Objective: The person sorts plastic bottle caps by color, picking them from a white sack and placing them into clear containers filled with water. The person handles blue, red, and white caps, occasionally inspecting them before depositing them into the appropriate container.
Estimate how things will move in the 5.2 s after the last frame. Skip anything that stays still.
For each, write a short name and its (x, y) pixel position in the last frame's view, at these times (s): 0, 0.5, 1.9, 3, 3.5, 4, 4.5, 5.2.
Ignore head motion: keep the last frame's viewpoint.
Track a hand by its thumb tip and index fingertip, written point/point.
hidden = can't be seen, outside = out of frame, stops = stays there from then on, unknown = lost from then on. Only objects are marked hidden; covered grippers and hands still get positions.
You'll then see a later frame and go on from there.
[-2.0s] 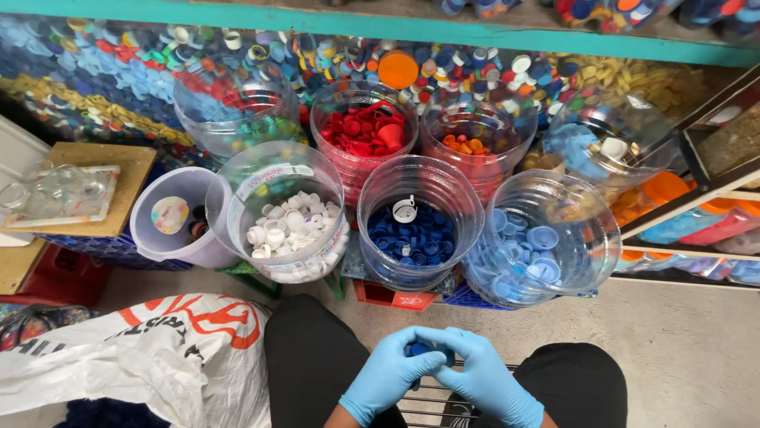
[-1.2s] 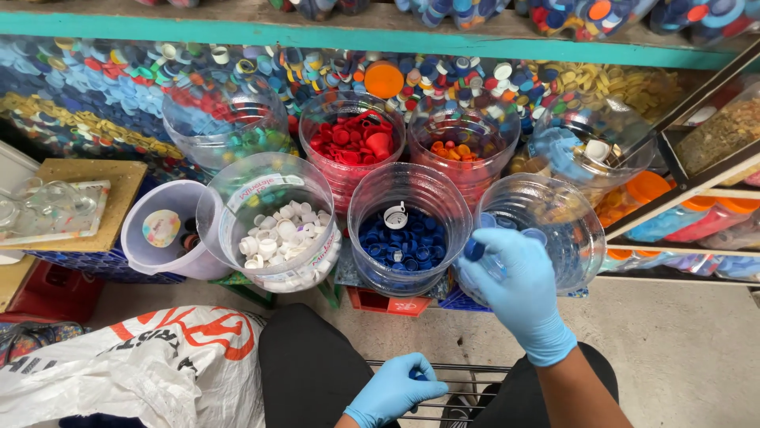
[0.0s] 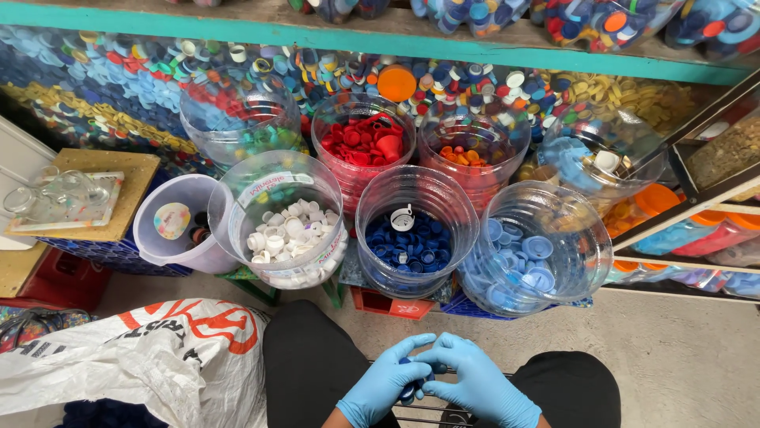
handful of blue bottle caps: (410, 384) (403, 376) (395, 369) (395, 371) (395, 365) (396, 368) (397, 372) hidden
dark blue bottle cap: hidden hidden hidden (393, 351) (426, 306) hidden hidden hidden
blue bottle cap: hidden hidden hidden hidden hidden hidden (399, 352) (443, 244)
left hand: (427, 365)/(435, 338) (417, 345)/(425, 346) (392, 322)/(417, 339) (388, 318)/(401, 338) (395, 322)/(411, 349) (397, 323)/(414, 349) (392, 318)/(409, 352) (402, 328)/(428, 336)
right hand: (418, 388)/(410, 362) (444, 297)/(448, 266) (416, 362)/(404, 340) (399, 394)/(396, 361) (421, 314)/(428, 296) (431, 278)/(448, 246) (403, 362)/(396, 336) (441, 255)/(446, 234)

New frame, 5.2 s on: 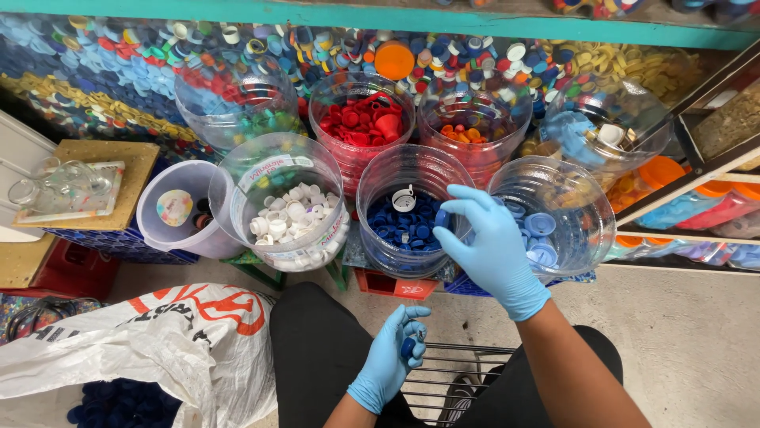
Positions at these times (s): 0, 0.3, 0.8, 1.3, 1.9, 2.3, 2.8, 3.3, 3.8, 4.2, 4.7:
blue bottle cap: (442, 219) (441, 190) hidden hidden hidden hidden hidden hidden hidden hidden hidden
blue bottle cap: (407, 347) (407, 347) (407, 346) (408, 337) (424, 284) (459, 176) hidden hidden hidden hidden hidden
left hand: (404, 305)/(430, 312) (404, 305)/(430, 312) (402, 302)/(429, 311) (397, 291)/(422, 304) (400, 295)/(428, 306) (399, 295)/(430, 304) (400, 293)/(429, 302) (372, 283)/(403, 288) (55, 394)/(62, 384) (124, 373)/(136, 364) (201, 354)/(201, 358)
right hand: (439, 230)/(444, 209) (438, 202)/(445, 180) (444, 205)/(451, 173) (406, 342)/(404, 314) (418, 298)/(425, 277) (452, 187)/(460, 166) (445, 182)/(453, 148) (417, 235)/(418, 201) (401, 294)/(390, 268) (407, 301)/(399, 275) (441, 322)/(429, 308)

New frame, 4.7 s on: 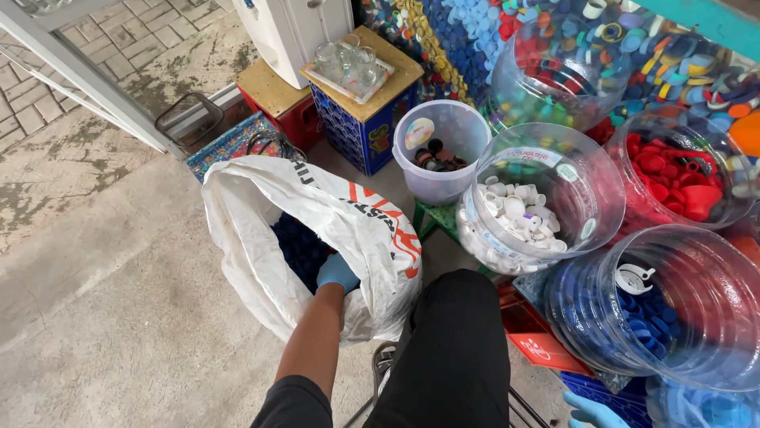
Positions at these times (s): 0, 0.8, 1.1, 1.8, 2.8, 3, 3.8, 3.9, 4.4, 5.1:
handful of dark blue and red bottle caps: hidden hidden (318, 235) (316, 233) (330, 273) (328, 271) (349, 269) (412, 289) outside outside
left hand: (356, 262)/(349, 263) (318, 244)/(320, 240) (318, 245)/(319, 241) (321, 244)/(318, 246) (344, 248)/(341, 258) (339, 244)/(341, 253) (368, 272)/(359, 283) (429, 301)/(429, 304) outside outside
right hand: (576, 421)/(566, 394) outside/(581, 405) outside/(586, 406) outside/(586, 408) outside/(587, 412) outside/(587, 415) outside/(572, 417) outside/(585, 421) outside outside

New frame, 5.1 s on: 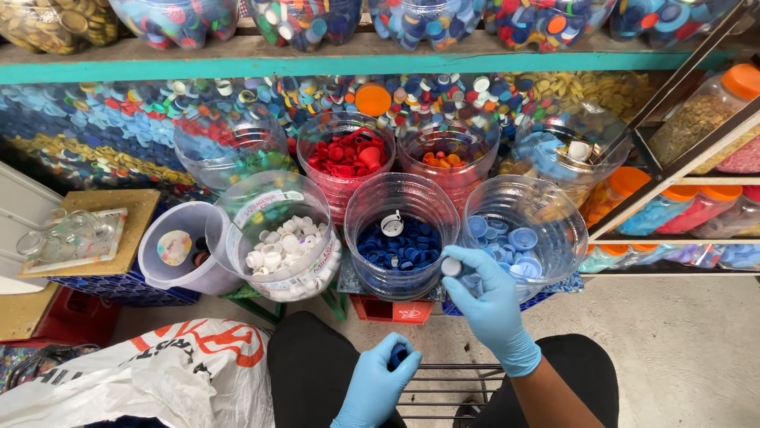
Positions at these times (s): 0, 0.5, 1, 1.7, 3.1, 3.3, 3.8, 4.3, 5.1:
handful of dark blue and red bottle caps: (399, 354) (404, 354) (385, 365) (350, 308) (371, 324) (372, 323) (375, 324) (376, 328) (378, 334)
dark blue bottle cap with white liner: (451, 266) (449, 272) (307, 216) (378, 289) (396, 319) (403, 314) (400, 316) (400, 333) (399, 339)
left hand: (418, 355)/(410, 364) (428, 353)/(420, 362) (405, 363)/(395, 372) (369, 298)/(374, 300) (391, 324)/(400, 326) (396, 319)/(398, 318) (390, 322)/(390, 335) (386, 330)/(387, 338) (386, 336)/(380, 348)
right hand: (447, 277)/(446, 249) (443, 287)/(457, 261) (309, 226)/(307, 218) (377, 299)/(365, 280) (396, 328)/(387, 315) (403, 321)/(394, 301) (404, 323)/(393, 304) (400, 340)/(389, 325) (399, 347)/(381, 324)

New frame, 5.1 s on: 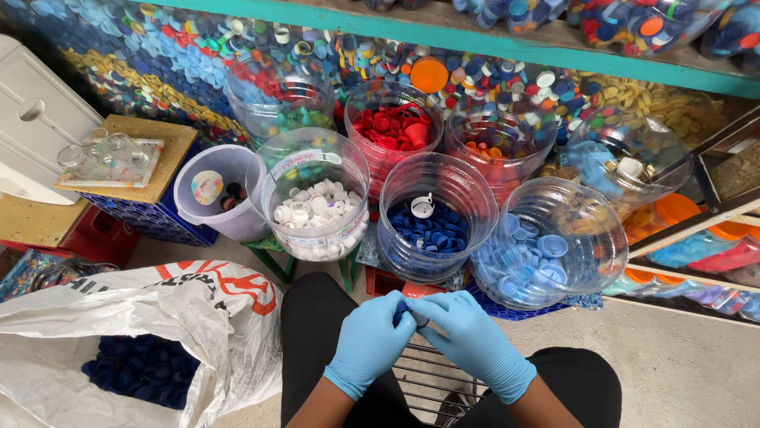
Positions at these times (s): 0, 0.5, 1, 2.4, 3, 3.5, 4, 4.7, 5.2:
handful of dark blue and red bottle caps: (400, 310) (402, 312) (405, 321) (411, 327) (405, 318) (378, 307) (348, 303) (367, 300) (386, 320)
dark blue bottle cap with white liner: (420, 320) (422, 319) (423, 327) (427, 336) (425, 320) (415, 262) (364, 169) (425, 160) (455, 164)
left hand: (408, 314)/(400, 324) (413, 314)/(420, 323) (412, 324)/(406, 337) (417, 329)/(406, 341) (416, 318)/(410, 331) (389, 307)/(392, 317) (360, 303)/(361, 310) (380, 303)/(380, 311) (400, 314)/(405, 312)
right hand: (419, 327)/(406, 301) (420, 322)/(416, 306) (416, 333)/(415, 322) (412, 336)/(427, 330) (418, 331)/(427, 323) (414, 272)/(405, 252) (360, 180)/(369, 163) (417, 166)/(417, 148) (449, 174)/(450, 151)

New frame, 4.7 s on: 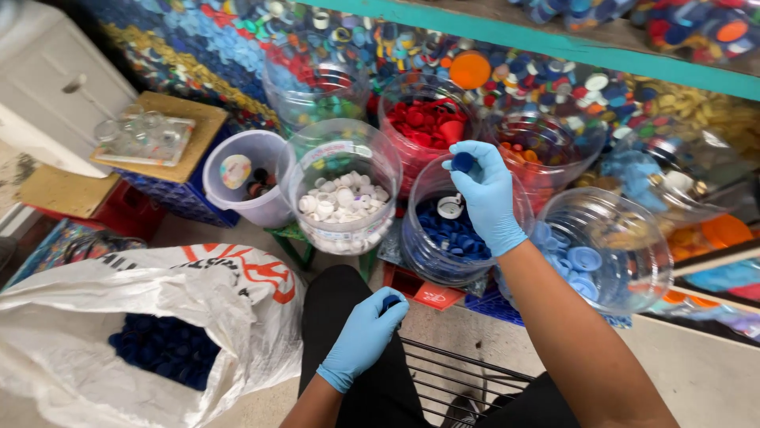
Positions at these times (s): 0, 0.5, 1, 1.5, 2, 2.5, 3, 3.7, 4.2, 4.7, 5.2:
handful of dark blue and red bottle caps: (391, 303) (409, 325) (414, 315) (405, 321) (394, 323) (398, 326) (406, 324) (409, 339) (409, 337) (408, 332) (407, 331)
dark blue bottle cap with white liner: (463, 163) (494, 169) hidden hidden hidden hidden hidden hidden hidden hidden hidden
dark blue bottle cap: hidden hidden hidden (415, 291) (454, 201) (468, 185) hidden hidden hidden hidden hidden
dark blue bottle cap: hidden hidden hidden hidden hidden hidden hidden (497, 196) (507, 178) hidden hidden
left hand: (404, 308)/(403, 317) (424, 321)/(429, 319) (427, 308)/(431, 310) (419, 287)/(419, 304) (408, 306)/(416, 305) (409, 302)/(425, 307) (416, 288)/(433, 310) (425, 303)/(440, 317) (427, 303)/(439, 315) (424, 298)/(438, 309) (401, 275)/(428, 312)
right hand: (454, 169)/(456, 150) (486, 179)/(490, 155) (458, 222)/(449, 207) (415, 307)/(400, 284) (447, 213)/(444, 186) (455, 201)/(461, 168) (428, 297)/(407, 260) (487, 205)/(485, 172) (494, 188)/(498, 153) (490, 197)/(492, 158) (406, 342)/(400, 307)

